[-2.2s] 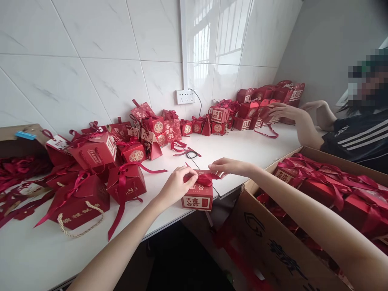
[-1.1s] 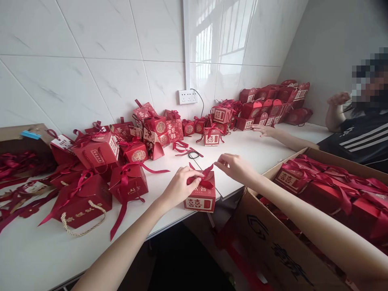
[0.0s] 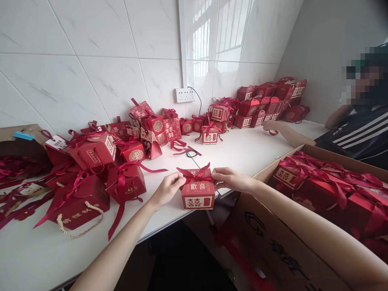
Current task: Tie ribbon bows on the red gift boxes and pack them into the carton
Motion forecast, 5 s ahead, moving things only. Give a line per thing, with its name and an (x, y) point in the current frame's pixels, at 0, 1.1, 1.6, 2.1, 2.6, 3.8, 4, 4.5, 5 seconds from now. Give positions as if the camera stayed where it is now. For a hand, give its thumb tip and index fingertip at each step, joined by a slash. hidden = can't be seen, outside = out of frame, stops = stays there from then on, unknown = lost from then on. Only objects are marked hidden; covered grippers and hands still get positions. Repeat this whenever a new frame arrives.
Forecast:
left hand: (186, 177)/(178, 185) (186, 180)/(200, 179) (198, 178)/(200, 179) (198, 179)/(200, 180) (198, 179)/(200, 182) (190, 173)/(183, 183) (190, 175)/(183, 185) (189, 175)/(180, 185) (194, 185)/(185, 180)
right hand: (210, 174)/(212, 180) (200, 171)/(200, 175) (188, 166)/(200, 174) (191, 166)/(193, 169) (191, 162)/(193, 165) (205, 181)/(219, 183) (205, 176)/(213, 183) (210, 174)/(215, 181) (217, 164)/(217, 172)

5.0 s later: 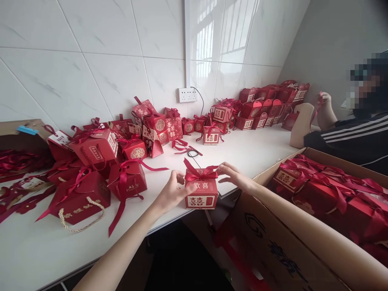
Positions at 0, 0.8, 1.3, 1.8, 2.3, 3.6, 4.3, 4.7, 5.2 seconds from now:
red double-happiness gift box with ribbon: (201, 191) (194, 184) (194, 187) (197, 188) (195, 190) (196, 190) (252, 193) (307, 197) (387, 206)
left hand: (195, 184)/(186, 179) (188, 179)/(189, 169) (178, 174)/(192, 173) (196, 173)/(196, 173) (183, 166)/(182, 166) (184, 171)/(179, 179) (216, 181)/(214, 183) (265, 208)/(268, 202) (267, 212)/(265, 204)
right hand: (219, 164)/(218, 172) (193, 188)/(202, 202) (204, 202)/(213, 208) (213, 178)/(225, 190) (219, 212)/(232, 214) (204, 202)/(201, 163) (247, 213)/(284, 173) (334, 189)/(292, 191) (369, 220)/outside

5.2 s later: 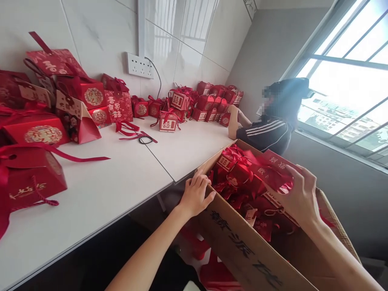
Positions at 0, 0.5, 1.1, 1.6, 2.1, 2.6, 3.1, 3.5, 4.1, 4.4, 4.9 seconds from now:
red double-happiness gift box with ribbon: (273, 174) (275, 182) (268, 177) (247, 144) (243, 144) (239, 144) stops
red double-happiness gift box with ribbon and cord handles: (168, 121) (168, 121) (168, 121) (168, 121) (168, 121) (162, 120) (155, 112) (134, 165) (139, 164) (140, 164) (136, 163)
left hand: (211, 192)/(210, 185) (211, 190)/(210, 185) (211, 191)/(210, 185) (209, 192)/(209, 186) (199, 197)/(201, 179) (123, 162)/(131, 163) (126, 160)/(131, 154) (122, 154)/(121, 143) (96, 151)/(107, 142) (109, 150)/(107, 159) (131, 157)/(120, 173)
right hand: (264, 184)/(285, 164) (280, 184)/(260, 181) (283, 178)/(268, 174) (246, 143)/(255, 138) unknown

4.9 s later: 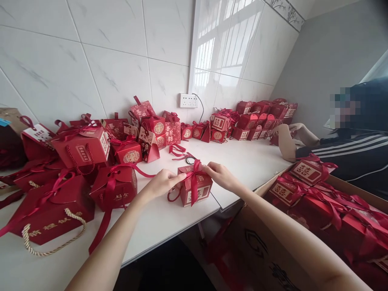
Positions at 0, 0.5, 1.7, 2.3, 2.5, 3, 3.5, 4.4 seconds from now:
red double-happiness gift box with ribbon and cord handles: (195, 184) (196, 187) (201, 191) (201, 191) (203, 184) (210, 181) (270, 196) (301, 176)
left hand: (187, 177)/(178, 190) (184, 170)/(184, 172) (187, 174)/(185, 181) (188, 173)/(185, 178) (197, 192)/(196, 193) (185, 171)/(183, 177) (192, 190)/(190, 195) (193, 195)/(191, 201)
right hand: (201, 167)/(209, 176) (216, 204)/(227, 202) (212, 173)/(216, 174) (211, 200)/(207, 165) (205, 199)/(207, 167) (214, 198)/(221, 168) (299, 187)/(275, 190) (296, 174)/(310, 167)

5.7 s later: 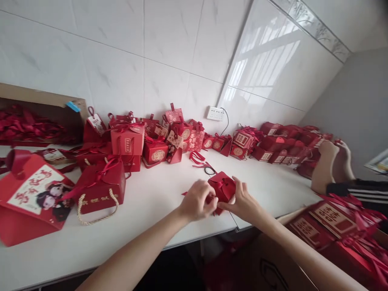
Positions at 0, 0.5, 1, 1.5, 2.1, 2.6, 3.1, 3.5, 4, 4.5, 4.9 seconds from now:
red gift box with round gold emblem and long ribbon: (222, 189) (225, 193) (226, 192) (244, 193) (244, 197) (232, 199) (225, 198) (228, 200) (230, 203) (236, 206) (233, 207)
left hand: (215, 200)/(213, 199) (208, 179)/(198, 187) (208, 179)/(199, 185) (230, 144)/(231, 149) (242, 137)/(246, 135) (201, 158)/(192, 162) (216, 185)/(205, 187) (212, 186)/(202, 188) (214, 190)/(198, 189) (222, 178)/(211, 179) (219, 167)/(214, 172)
right hand: (218, 200)/(230, 176) (239, 195)/(240, 203) (235, 196)/(234, 188) (260, 173)/(249, 158) (247, 134)/(245, 138) (273, 159)/(271, 182) (226, 181)/(225, 186) (228, 184)/(235, 193) (231, 191)/(238, 196) (233, 184)/(226, 187) (233, 176)/(227, 181)

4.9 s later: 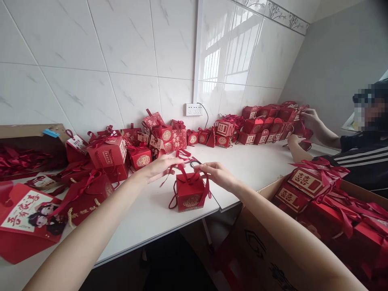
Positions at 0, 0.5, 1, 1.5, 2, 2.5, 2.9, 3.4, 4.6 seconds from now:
red gift box with round gold emblem and long ribbon: (190, 192) (189, 193) (187, 193) (186, 191) (185, 194) (185, 195) (186, 194) (185, 201) (187, 203)
left hand: (185, 161)/(183, 165) (178, 137)/(187, 136) (175, 141)/(181, 138) (172, 142)/(179, 138) (180, 140)/(187, 135) (161, 131)/(165, 140) (183, 178)/(187, 176) (181, 188)/(181, 188) (187, 185)/(188, 186)
right hand: (199, 165)/(197, 171) (198, 151)/(195, 151) (206, 188)/(196, 181) (205, 187)/(197, 176) (191, 142)/(193, 150) (202, 130)/(206, 150) (191, 178)/(191, 184) (189, 187)/(189, 191) (190, 187)/(191, 188)

